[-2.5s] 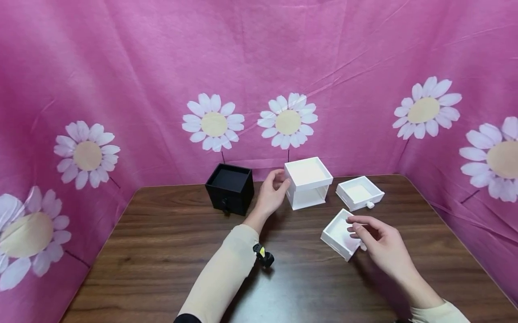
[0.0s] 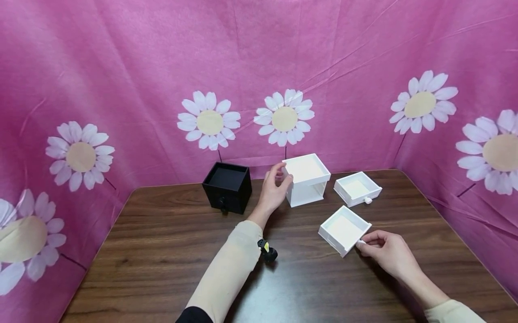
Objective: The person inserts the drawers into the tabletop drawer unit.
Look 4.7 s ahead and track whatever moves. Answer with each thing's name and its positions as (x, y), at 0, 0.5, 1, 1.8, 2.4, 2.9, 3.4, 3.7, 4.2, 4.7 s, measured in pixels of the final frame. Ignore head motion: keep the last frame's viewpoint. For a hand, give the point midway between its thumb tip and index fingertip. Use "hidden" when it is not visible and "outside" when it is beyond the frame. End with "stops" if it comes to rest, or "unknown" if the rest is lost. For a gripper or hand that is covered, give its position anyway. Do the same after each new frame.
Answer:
white drawer with round knob: (344, 231) (343, 231) (339, 229) (329, 219) (321, 214) (317, 209) (314, 205) (313, 205) (311, 206) (309, 204)
right hand: (367, 247) (364, 249) (360, 248) (347, 237) (340, 231) (334, 226) (331, 223) (329, 222) stops

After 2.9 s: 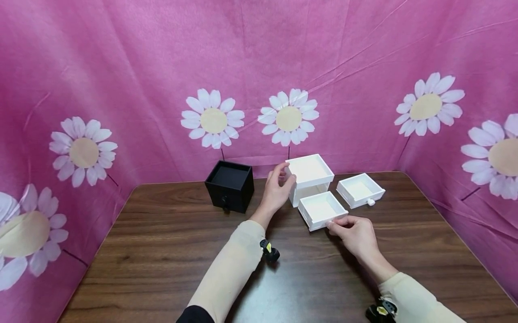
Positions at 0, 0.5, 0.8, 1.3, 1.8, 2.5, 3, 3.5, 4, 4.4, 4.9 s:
white drawer with round knob: (322, 211) (320, 207) (319, 207) (317, 208) (316, 205) (315, 202) (314, 201) (313, 199) (312, 198) stops
right hand: (337, 227) (333, 224) (332, 223) (330, 224) (328, 222) (327, 218) (325, 215) (324, 211) (322, 209) (321, 208) (319, 203)

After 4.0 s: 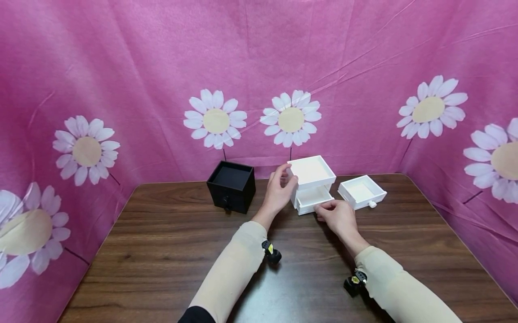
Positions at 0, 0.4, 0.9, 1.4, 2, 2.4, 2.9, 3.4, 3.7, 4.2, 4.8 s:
right hand: (323, 211) (323, 209) (321, 205) (320, 203) (326, 203) (333, 206) (342, 208) (352, 209) (363, 207) (373, 208) (385, 206)

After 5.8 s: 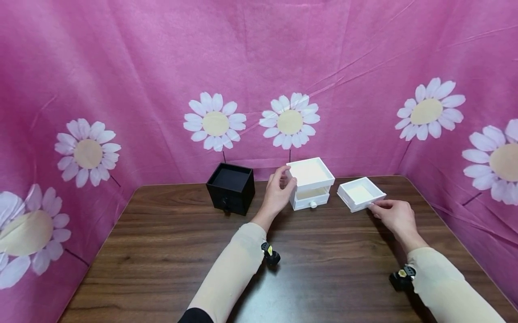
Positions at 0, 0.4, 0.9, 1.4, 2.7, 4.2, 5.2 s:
white drawer with round knob: (361, 194) (362, 194) (363, 194) (364, 194) (365, 201) (346, 206) (333, 207)
right hand: (381, 207) (380, 208) (380, 209) (380, 210) (380, 216) (363, 222) (350, 223)

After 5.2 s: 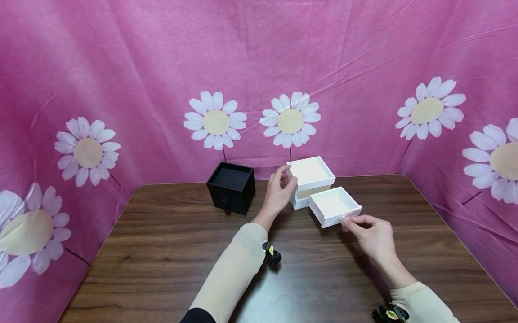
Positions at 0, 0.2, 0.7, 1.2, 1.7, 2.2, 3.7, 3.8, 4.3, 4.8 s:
white drawer with round knob: (334, 206) (333, 206) (329, 205) (324, 205) (321, 203) (322, 202) (318, 196) stops
right hand: (351, 222) (350, 222) (345, 221) (339, 220) (335, 218) (336, 217) (330, 210) (329, 209) (328, 206) (326, 203)

